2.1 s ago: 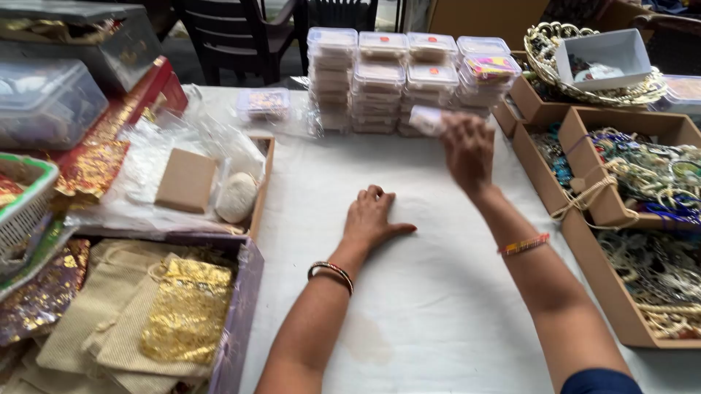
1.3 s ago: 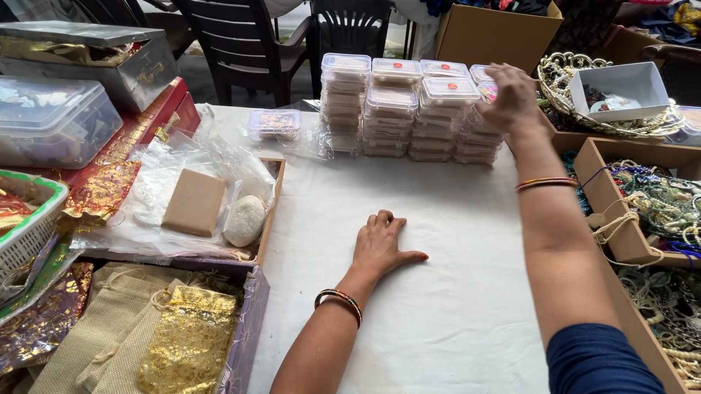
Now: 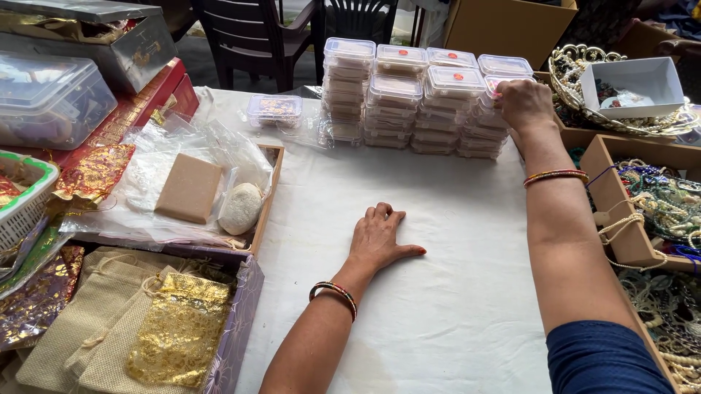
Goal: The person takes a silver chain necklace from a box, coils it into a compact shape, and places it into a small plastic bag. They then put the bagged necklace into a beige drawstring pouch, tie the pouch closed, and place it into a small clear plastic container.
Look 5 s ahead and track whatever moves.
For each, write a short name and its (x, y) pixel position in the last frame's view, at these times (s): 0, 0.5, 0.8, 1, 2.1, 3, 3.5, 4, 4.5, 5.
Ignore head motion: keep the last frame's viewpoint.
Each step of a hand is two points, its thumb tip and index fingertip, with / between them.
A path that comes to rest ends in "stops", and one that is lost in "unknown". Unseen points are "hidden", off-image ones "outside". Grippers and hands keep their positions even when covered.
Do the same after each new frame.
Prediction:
silver chain necklace: hidden hidden hidden hidden hidden (698, 294) outside (567, 235) (421, 228) (418, 215)
left hand: (427, 256)/(403, 216) (427, 257)/(403, 217) (427, 257)/(402, 217) (426, 255)/(401, 216) (408, 232)/(391, 216) (389, 233)/(379, 217) (393, 238)/(382, 220) (394, 233)/(369, 191) (378, 241)/(367, 225) (383, 216)/(366, 180)
right hand: (499, 100)/(502, 96) (498, 106)/(502, 90) (497, 102)/(499, 82) (499, 97)/(495, 86) outside (646, 298)/(659, 282) outside unknown

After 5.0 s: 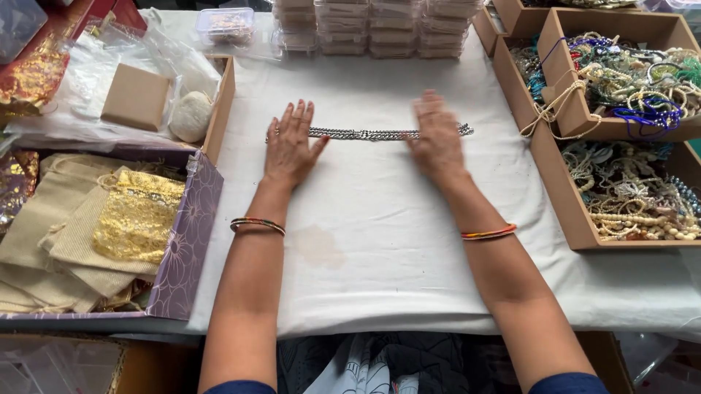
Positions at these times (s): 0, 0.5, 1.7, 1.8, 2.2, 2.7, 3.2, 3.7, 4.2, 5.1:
silver chain necklace: (365, 135) (373, 131) (388, 137) (387, 137) (388, 143) (378, 146) (384, 145) (378, 154) stops
left hand: (329, 137)/(311, 104) (345, 144)/(322, 119) (302, 142)/(312, 138) (302, 140)/(311, 140) (298, 135)/(304, 137) (354, 165)/(340, 128) (326, 155)/(325, 147) (305, 148)/(314, 148) (342, 161)/(336, 142) (339, 158)/(327, 135)
right hand: (403, 135)/(419, 102) (446, 127)/(472, 109) (459, 140)/(456, 134) (461, 142)/(457, 138) (477, 127)/(471, 131) (387, 164)/(394, 130) (456, 138)/(458, 132) (451, 144)/(447, 146) (426, 147)/(441, 124) (416, 150)/(431, 124)

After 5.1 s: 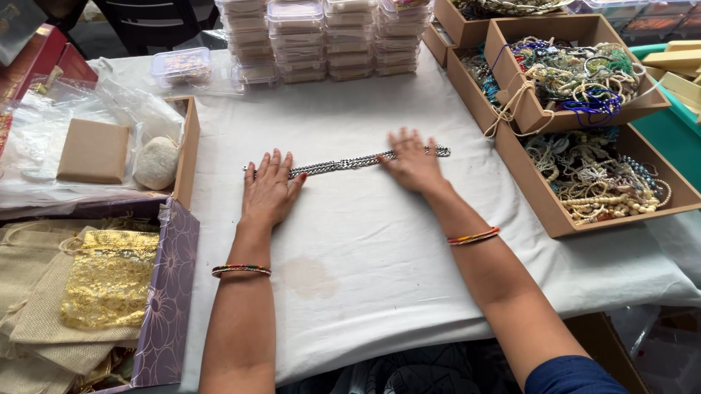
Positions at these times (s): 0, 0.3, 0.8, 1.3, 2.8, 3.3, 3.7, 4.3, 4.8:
silver chain necklace: (344, 164) (343, 163) (353, 165) (349, 162) (342, 173) (347, 171) (350, 168) (343, 164) (333, 149)
left hand: (303, 176)/(289, 154) (280, 176)/(267, 174) (288, 170)/(274, 166) (310, 177)/(298, 156) (269, 157)/(260, 170) (318, 174)/(297, 147) (291, 171)/(276, 165) (281, 152)/(269, 165) (313, 148)/(320, 155)
right hand: (377, 159)/(388, 132) (398, 150)/(407, 138) (410, 143)/(423, 138) (386, 149)/(404, 126) (406, 133)/(420, 150) (359, 168)/(366, 139) (381, 149)/(393, 127) (382, 152)/(397, 162) (332, 165)/(331, 149)

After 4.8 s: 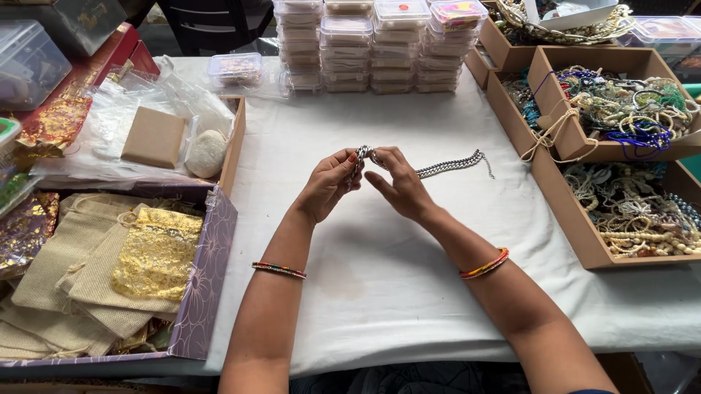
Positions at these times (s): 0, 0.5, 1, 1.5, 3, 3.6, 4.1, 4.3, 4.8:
silver chain necklace: (372, 156) (363, 162) (372, 167) (358, 184) (352, 161) (353, 157) (371, 165) (381, 177) (365, 175)
left hand: (354, 153)/(359, 161) (342, 146)/(345, 146) (366, 169)/(361, 167) (347, 153)/(352, 152) (343, 149)/(346, 145) (361, 166)/(352, 156) (375, 176)/(370, 172) (380, 184)/(375, 184) (355, 162)/(364, 171)
right hand: (369, 172)/(369, 157) (369, 182)/(368, 164) (375, 173)/(371, 168) (365, 202)/(368, 193) (366, 181)/(362, 185) (365, 182)/(367, 173) (379, 168)/(379, 162) (385, 163)/(384, 160) (384, 176)/(384, 170)

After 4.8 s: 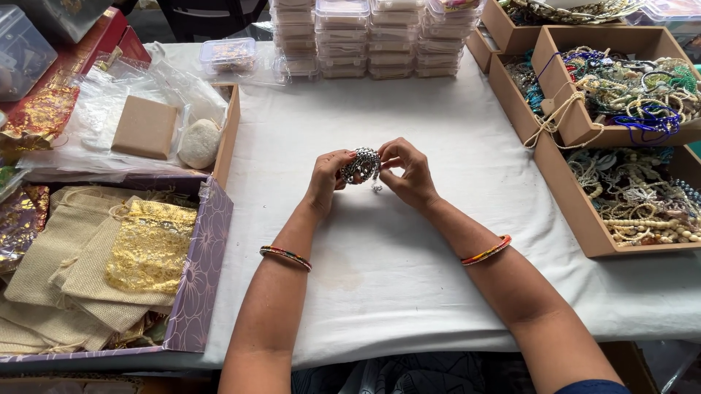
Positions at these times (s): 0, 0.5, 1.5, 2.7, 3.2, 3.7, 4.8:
silver chain necklace: (363, 165) (360, 150) (352, 142) (355, 142) (354, 145) (365, 152) (363, 163)
left hand: (352, 152)/(362, 162) (347, 144)/(357, 155) (350, 150)/(357, 142) (362, 148)/(365, 149) (362, 152)/(363, 153) (367, 160)/(370, 165) (361, 179)/(365, 166)
right hand: (383, 166)/(383, 160) (373, 163)/(372, 141) (366, 168)/(374, 146) (370, 171)/(367, 170) (369, 173)/(363, 170) (363, 175)/(366, 171) (368, 171)/(372, 160)

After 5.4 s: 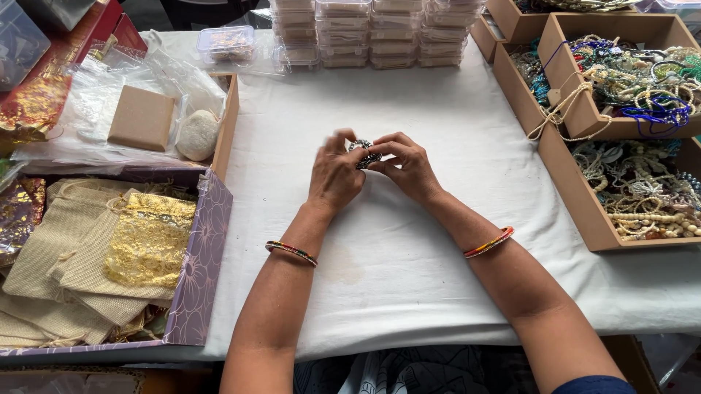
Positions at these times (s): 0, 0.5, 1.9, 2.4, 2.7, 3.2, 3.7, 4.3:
silver chain necklace: (364, 154) (379, 172) (369, 152) (359, 144) (354, 142) (349, 139) (356, 151) (365, 161)
left hand: (357, 166)/(365, 156) (375, 160)/(374, 155) (362, 149)/(362, 133) (353, 143)/(347, 125) (350, 139)/(342, 126) (342, 136)/(337, 125) (348, 139)/(349, 134) (376, 177)/(369, 148)
right hand: (370, 165)/(368, 153) (383, 148)/(378, 150) (384, 144)/(382, 141) (362, 167)/(369, 139) (370, 159)/(375, 138) (368, 161)/(368, 136) (360, 164)/(365, 143) (361, 165)/(368, 153)

